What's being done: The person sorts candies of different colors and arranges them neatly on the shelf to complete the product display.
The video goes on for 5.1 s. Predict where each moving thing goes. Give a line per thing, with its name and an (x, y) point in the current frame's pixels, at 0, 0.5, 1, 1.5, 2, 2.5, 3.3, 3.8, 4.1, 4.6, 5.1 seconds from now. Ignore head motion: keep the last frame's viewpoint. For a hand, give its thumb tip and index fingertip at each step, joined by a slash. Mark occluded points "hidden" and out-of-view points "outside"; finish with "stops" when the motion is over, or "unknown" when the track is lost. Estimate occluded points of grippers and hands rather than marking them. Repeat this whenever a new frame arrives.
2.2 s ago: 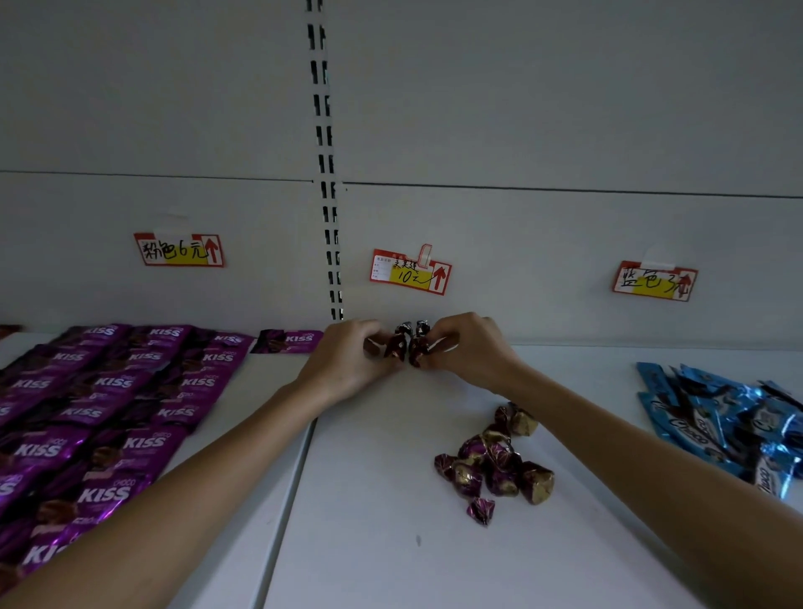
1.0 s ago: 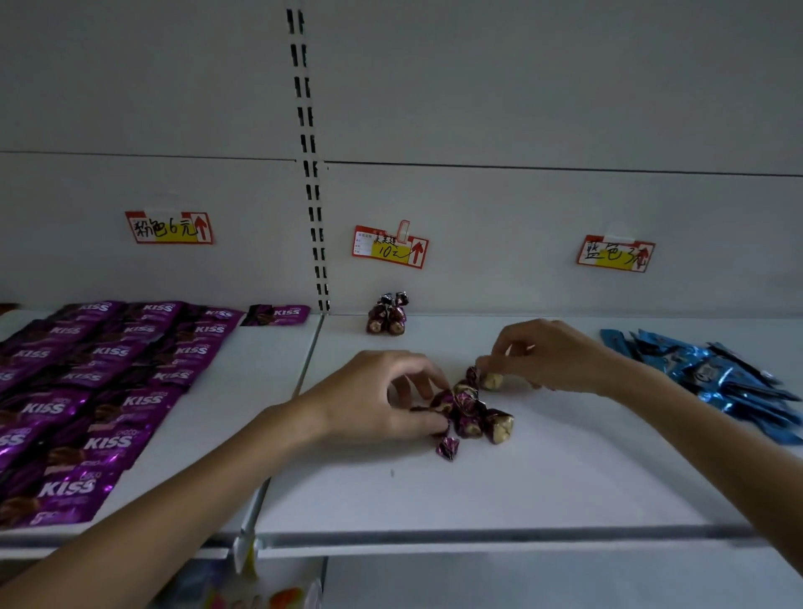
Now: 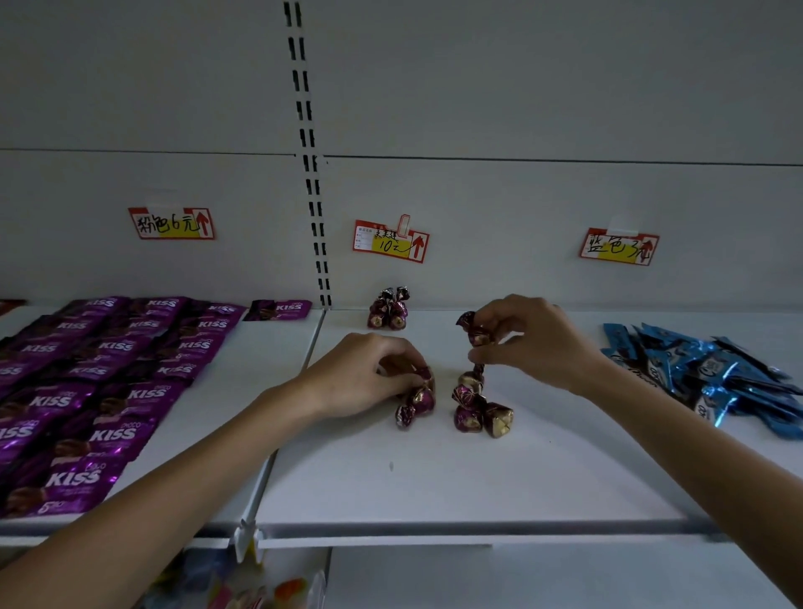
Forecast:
purple foil-wrapped candy: (414, 375) (363, 334) (370, 326) (375, 323) stops
purple foil-wrapped candy: (476, 330) (423, 340) (403, 325) stops
purple foil-wrapped candy: (417, 406) (417, 406) (417, 406) (417, 406) (417, 406) (408, 388) (374, 353) (373, 337) stops
purple foil-wrapped candy: (473, 380) (473, 380) (473, 380) (473, 380) (473, 380) (471, 374) (428, 359) (400, 336) stops
left hand: (426, 376)/(434, 368) (377, 341)/(379, 324) (379, 338)/(376, 320) (379, 333)/(381, 315) (380, 327)/(372, 304) (419, 401)/(429, 371) (386, 366)/(378, 343) (378, 349)/(380, 328) (385, 346)/(374, 316) (418, 350)/(412, 332) (487, 434)/(481, 398)
right hand: (464, 357)/(465, 332) (420, 359)/(415, 337) (399, 342)/(407, 325) (392, 335)/(400, 321) (425, 326)/(434, 327) (465, 380)/(461, 364) (427, 371)/(423, 354) (398, 348)/(403, 334) (396, 348)/(400, 333) (435, 339)/(449, 350) (470, 418)/(484, 405)

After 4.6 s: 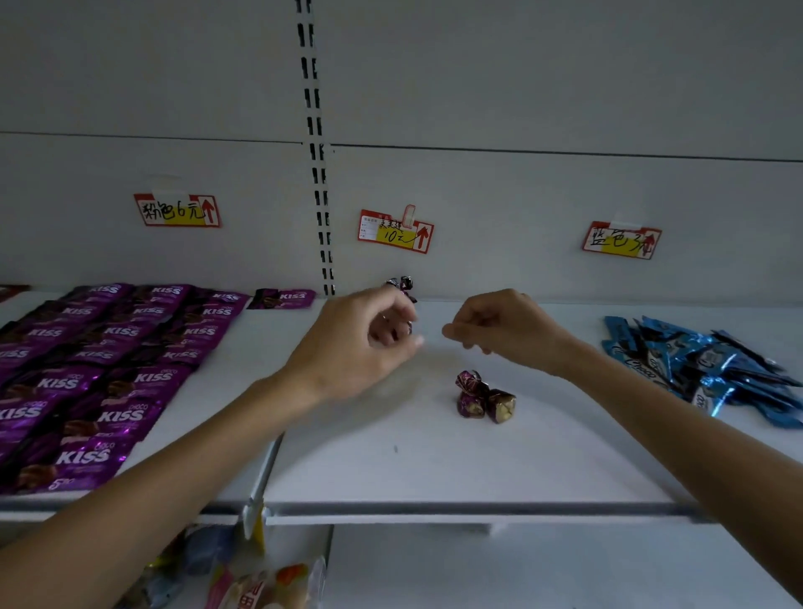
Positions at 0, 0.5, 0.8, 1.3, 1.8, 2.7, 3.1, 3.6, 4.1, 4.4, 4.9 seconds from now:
purple foil-wrapped candy: (470, 398) (478, 405) (460, 391) (375, 357) (377, 351) (381, 340) stops
purple foil-wrapped candy: (499, 404) (505, 413) (483, 369) (455, 371) (421, 361) (403, 341) (409, 347) stops
blue Choco bar: hidden hidden hidden hidden hidden hidden hidden hidden (651, 381) (644, 381) (605, 333)
blue Choco bar: hidden hidden hidden hidden hidden hidden hidden hidden hidden (692, 357) (660, 307)
left hand: (424, 338)/(418, 319) (490, 420)/(484, 386) (467, 398)/(471, 376) (379, 362)/(385, 335) (381, 366)/(382, 350) (373, 355)/(380, 336) (381, 328)/(385, 300) (577, 369)/(577, 339) (668, 390)/(644, 349) (657, 389)/(623, 363) (611, 330)/(611, 325)
right hand: (440, 328)/(453, 339) (474, 404)/(488, 392) (472, 382)/(476, 373) (477, 363)/(455, 359) (423, 372)/(419, 360) (407, 351)/(407, 341) (443, 348)/(436, 321) (592, 331)/(583, 313) (666, 362)/(653, 330) (670, 360)/(661, 334) (675, 296)/(664, 283)

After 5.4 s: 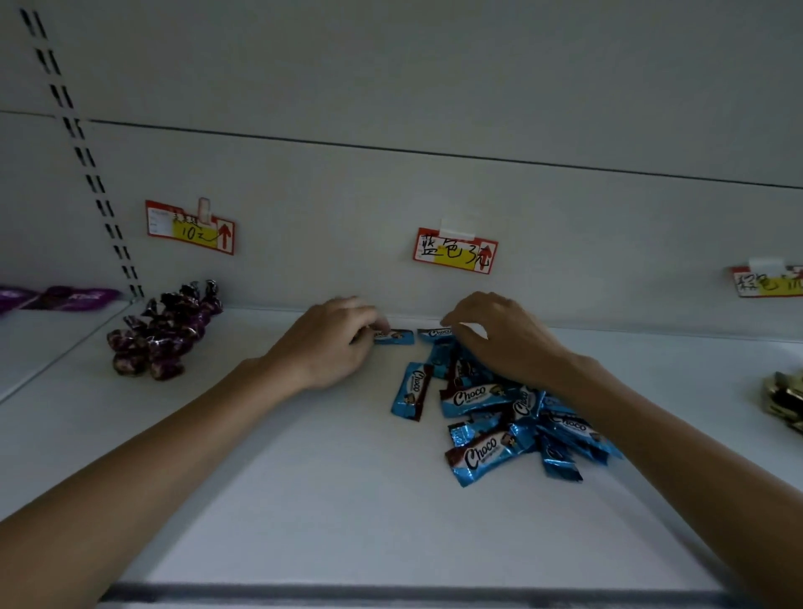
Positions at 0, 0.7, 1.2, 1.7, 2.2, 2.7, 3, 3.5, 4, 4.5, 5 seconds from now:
blue Choco bar: (386, 337) (378, 318) stops
blue Choco bar: (442, 334) (421, 320) (432, 320) stops
blue Choco bar: (412, 390) (412, 390) (422, 389) (408, 368) (407, 357) (379, 343) (391, 358) (375, 349) (377, 332) stops
blue Choco bar: hidden (442, 361) (467, 363) (472, 341) (467, 350) (484, 335) (486, 332) (475, 325) stops
left hand: (371, 325)/(390, 319) (373, 336)/(387, 306) (432, 403)/(420, 372) (398, 367)/(405, 361) (389, 361)/(396, 357) (364, 347)/(367, 347) (392, 362)/(389, 368) (391, 346)/(365, 341) (388, 335)/(379, 320) (388, 331)/(386, 322) (389, 331)/(389, 322)
right hand: (453, 320)/(442, 321) (427, 324)/(414, 316) (445, 384)/(445, 353) (490, 318)/(478, 321) (476, 330)/(477, 337) (496, 336)/(484, 332) (506, 329)/(480, 326) (489, 315)/(476, 321) (474, 319)/(458, 319) (468, 321)/(450, 317) (472, 322)/(451, 318)

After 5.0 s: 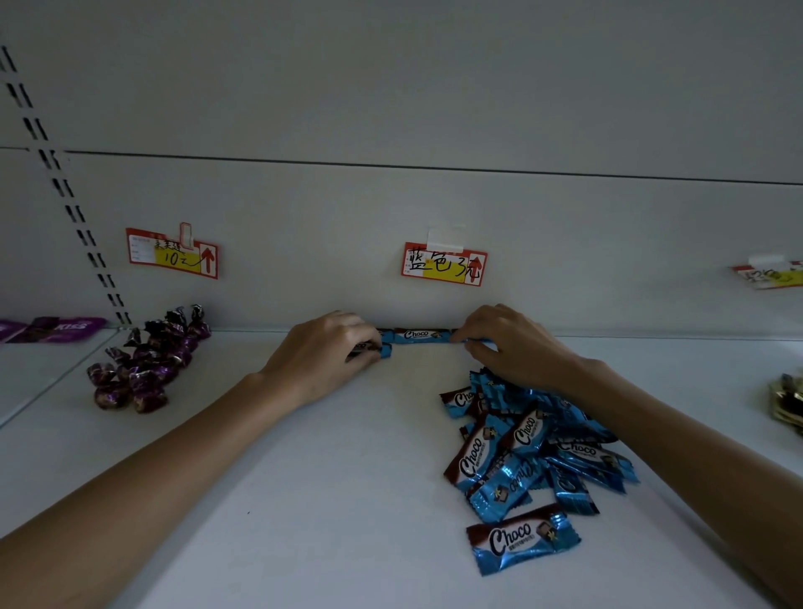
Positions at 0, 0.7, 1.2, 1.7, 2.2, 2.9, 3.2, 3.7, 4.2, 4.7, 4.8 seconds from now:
blue Choco bar: (460, 401) (459, 391) (434, 371) (446, 372) (442, 350) (438, 348) (431, 348) (420, 348) stops
blue Choco bar: hidden (491, 389) (491, 400) (503, 369) (508, 350) (480, 348) stops
blue Choco bar: hidden hidden hidden hidden hidden hidden hidden (572, 404) (410, 418) (395, 418) (385, 420)
left hand: (380, 348)/(379, 339) (465, 402)/(468, 379) (419, 359)/(430, 356) (448, 373)/(460, 362) (443, 361)/(446, 343) (443, 358)/(446, 344) (498, 375)/(491, 371) (535, 389)/(533, 373) (372, 385)/(409, 403) (385, 403)/(400, 391) (369, 401)/(391, 387)
right hand: (464, 336)/(444, 332) (536, 399)/(512, 381) (492, 395)/(465, 382) (504, 362)/(490, 363) (517, 342)/(502, 346) (482, 337)/(468, 333) (530, 341)/(530, 345) (543, 374)/(548, 353) (479, 386)/(459, 399) (458, 403)/(456, 387) (455, 391)/(472, 389)

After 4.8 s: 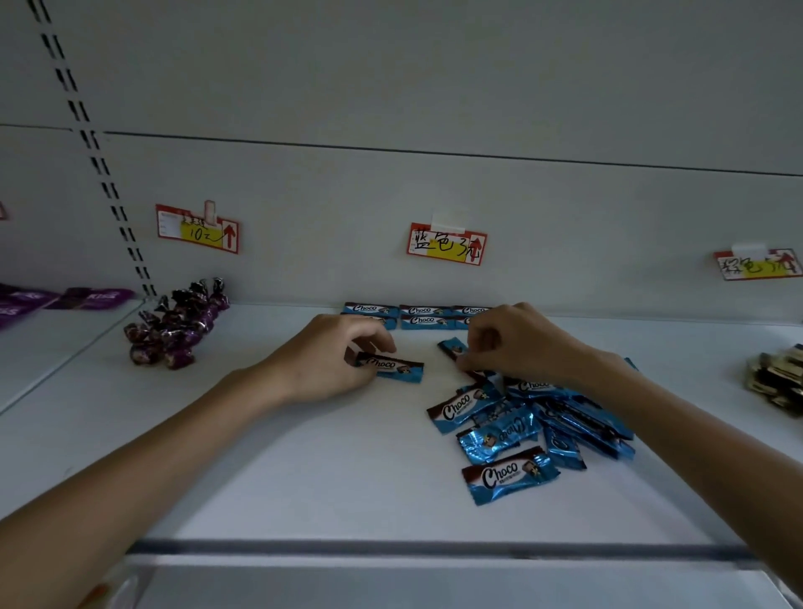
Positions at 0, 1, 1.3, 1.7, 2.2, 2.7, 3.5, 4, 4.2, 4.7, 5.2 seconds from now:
blue Choco bar: (391, 367) (364, 330) (369, 329) (370, 329) (381, 332) stops
blue Choco bar: (462, 354) (423, 342) (423, 338) (422, 338) hidden hidden (431, 336) stops
blue Choco bar: (462, 407) (462, 407) (462, 407) (462, 407) (462, 407) (450, 383) (379, 357) (377, 350) (373, 349) (372, 346) (354, 346)
blue Choco bar: hidden (528, 384) (528, 384) (528, 384) (528, 384) (524, 366) (485, 342) (482, 335) stops
left hand: (376, 365)/(396, 353) (353, 336)/(373, 333) (355, 337)/(377, 332) (358, 335)/(378, 332) (482, 377)/(475, 358) (465, 392)/(475, 365) (368, 357)/(385, 349) (367, 346)/(384, 340) (364, 347)/(381, 339) (393, 344)/(397, 337) (486, 389)/(495, 390)
right hand: (454, 358)/(470, 356) (424, 337)/(423, 335) (424, 331)/(421, 329) (423, 330)/(420, 328) (494, 325)/(487, 328) (514, 373)/(509, 356) (484, 339)/(477, 339) (480, 334)/(473, 332) (481, 334)/(473, 332) (500, 322)/(485, 321) (505, 425)/(485, 399)

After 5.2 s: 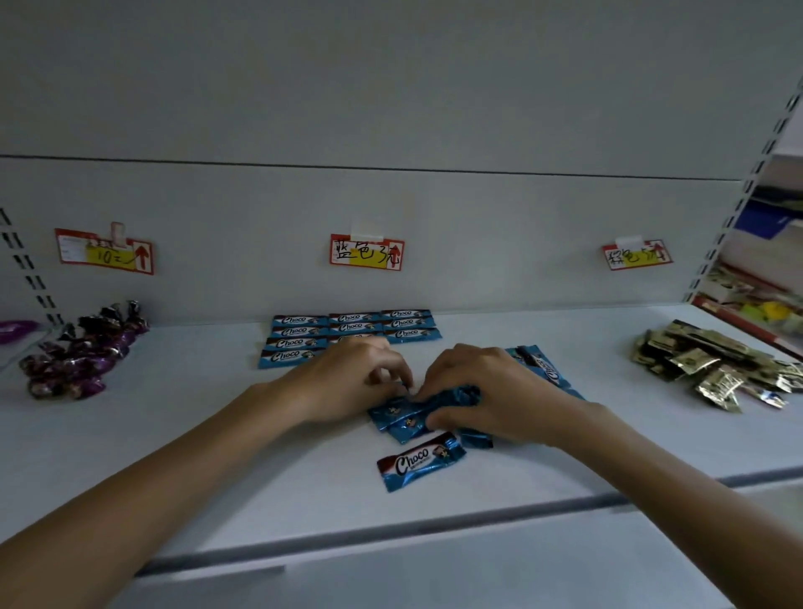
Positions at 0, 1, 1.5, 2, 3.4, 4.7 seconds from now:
blue Choco bar: (399, 408) (358, 354) (352, 345) (366, 376) (357, 344) hidden
blue Choco bar: (427, 416) (416, 361) (431, 351) (418, 363) (409, 346) (402, 348)
left hand: (407, 385)/(416, 386) (360, 341)/(365, 327) (354, 333)/(376, 320) (376, 364)/(384, 342) (363, 346)/(372, 335) (406, 391)/(402, 377)
right hand: (421, 416)/(405, 394) (429, 351)/(414, 341) (426, 337)/(408, 341) (415, 363)/(421, 360) (408, 347)/(404, 341) (409, 375)/(405, 362)

